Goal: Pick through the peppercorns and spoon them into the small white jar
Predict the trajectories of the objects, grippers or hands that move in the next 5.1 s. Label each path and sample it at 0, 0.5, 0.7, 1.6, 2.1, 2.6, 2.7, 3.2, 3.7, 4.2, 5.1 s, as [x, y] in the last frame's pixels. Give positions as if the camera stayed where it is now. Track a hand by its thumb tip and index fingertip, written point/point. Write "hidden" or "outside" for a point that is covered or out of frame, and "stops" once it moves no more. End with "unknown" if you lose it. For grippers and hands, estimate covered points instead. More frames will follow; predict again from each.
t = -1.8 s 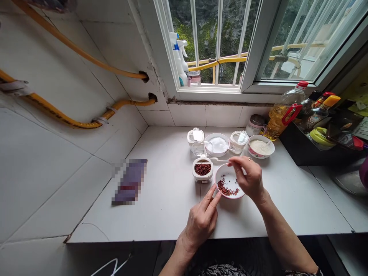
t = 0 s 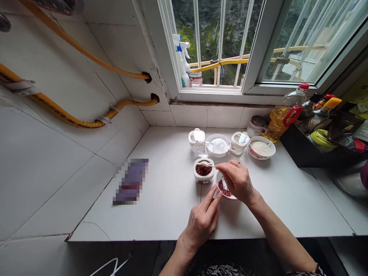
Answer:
small white plastic spoon: [209, 165] [227, 177] [227, 179] [229, 177] [231, 169] [209, 165] [216, 163] [243, 173] [238, 178] [232, 182] [231, 179]
right hand: [223, 169]/[215, 169] [233, 169]/[231, 175] [232, 171]/[229, 177] [235, 165]/[234, 170] [238, 158]/[237, 162] [223, 169]/[216, 169] [229, 166]/[223, 166] [245, 171]/[244, 179] [240, 170]/[239, 178] [234, 174]/[232, 181] [235, 168]/[235, 175]

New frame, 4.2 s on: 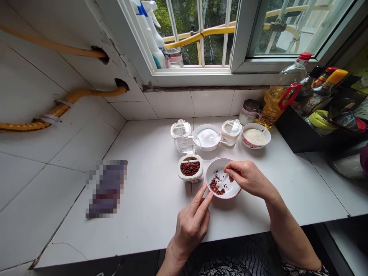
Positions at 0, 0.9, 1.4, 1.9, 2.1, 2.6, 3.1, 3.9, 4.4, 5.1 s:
small white plastic spoon: [225, 178] [222, 176] [207, 157] [220, 171] [225, 174] [218, 178] [221, 170] [202, 165] [221, 178] [218, 164]
right hand: [227, 170]/[225, 177] [227, 163]/[227, 170] [222, 162]/[216, 160] [233, 165]/[226, 169] [232, 165]/[228, 171] [227, 169]/[222, 174] [232, 160]/[227, 162] [225, 171]/[213, 171] [227, 170]/[222, 175] [230, 156]/[226, 157]

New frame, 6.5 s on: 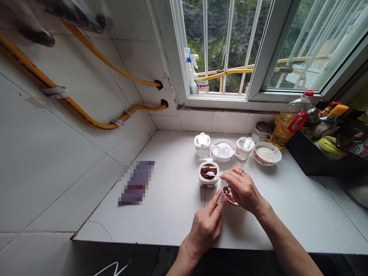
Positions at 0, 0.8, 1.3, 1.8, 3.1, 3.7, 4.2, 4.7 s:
small white plastic spoon: [214, 175] [215, 174] [212, 174] [214, 177] [234, 182] [236, 179] [229, 168] [236, 171]
right hand: [230, 180]/[219, 180] [229, 181]/[219, 180] [225, 182]/[215, 179] [232, 181]/[221, 180] [243, 176]/[238, 179] [247, 171]/[242, 174] [241, 165]/[237, 166] [244, 169]/[239, 171]

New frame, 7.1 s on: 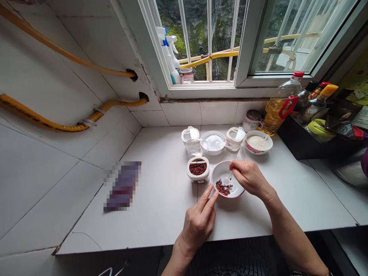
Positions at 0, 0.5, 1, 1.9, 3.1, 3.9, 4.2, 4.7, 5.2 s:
small white plastic spoon: [229, 177] [227, 175] [227, 174] [217, 162] [225, 171] [231, 178] [227, 181] [229, 174] [221, 164]
right hand: [234, 170]/[229, 175] [236, 167]/[232, 171] [236, 166]/[232, 169] [230, 163]/[224, 165] [233, 162]/[230, 164] [236, 168]/[232, 173] [231, 173]/[228, 179] [237, 165]/[233, 168] [232, 157]/[229, 159]

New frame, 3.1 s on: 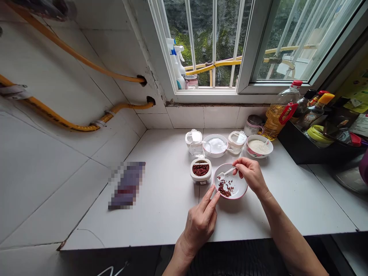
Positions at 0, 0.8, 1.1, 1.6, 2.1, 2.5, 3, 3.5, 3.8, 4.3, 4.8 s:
small white plastic spoon: [227, 172] [232, 180] [228, 183] [231, 176] [223, 166] [209, 166] [223, 180] [226, 175] [226, 173] [211, 165] [229, 172]
right hand: [235, 164]/[232, 166] [237, 170]/[234, 175] [232, 175]/[229, 181] [238, 167]/[234, 170] [233, 160]/[231, 161] [224, 169]/[217, 171] [229, 173]/[225, 177] [235, 167]/[231, 170] [235, 165]/[232, 168] [223, 166]/[217, 167] [235, 167]/[230, 170]

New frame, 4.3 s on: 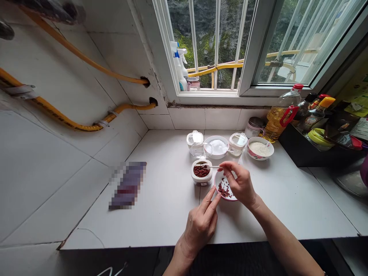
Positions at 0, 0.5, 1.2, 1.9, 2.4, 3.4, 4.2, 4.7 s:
small white plastic spoon: [213, 166] [230, 174] [224, 183] [229, 176] [229, 175] [232, 179] [230, 177] [230, 173]
right hand: [224, 168]/[219, 169] [236, 169]/[231, 172] [232, 176]/[228, 180] [238, 169]/[234, 171] [238, 167]/[234, 170] [237, 172]/[233, 176] [239, 170]/[235, 173] [239, 165]/[236, 166]

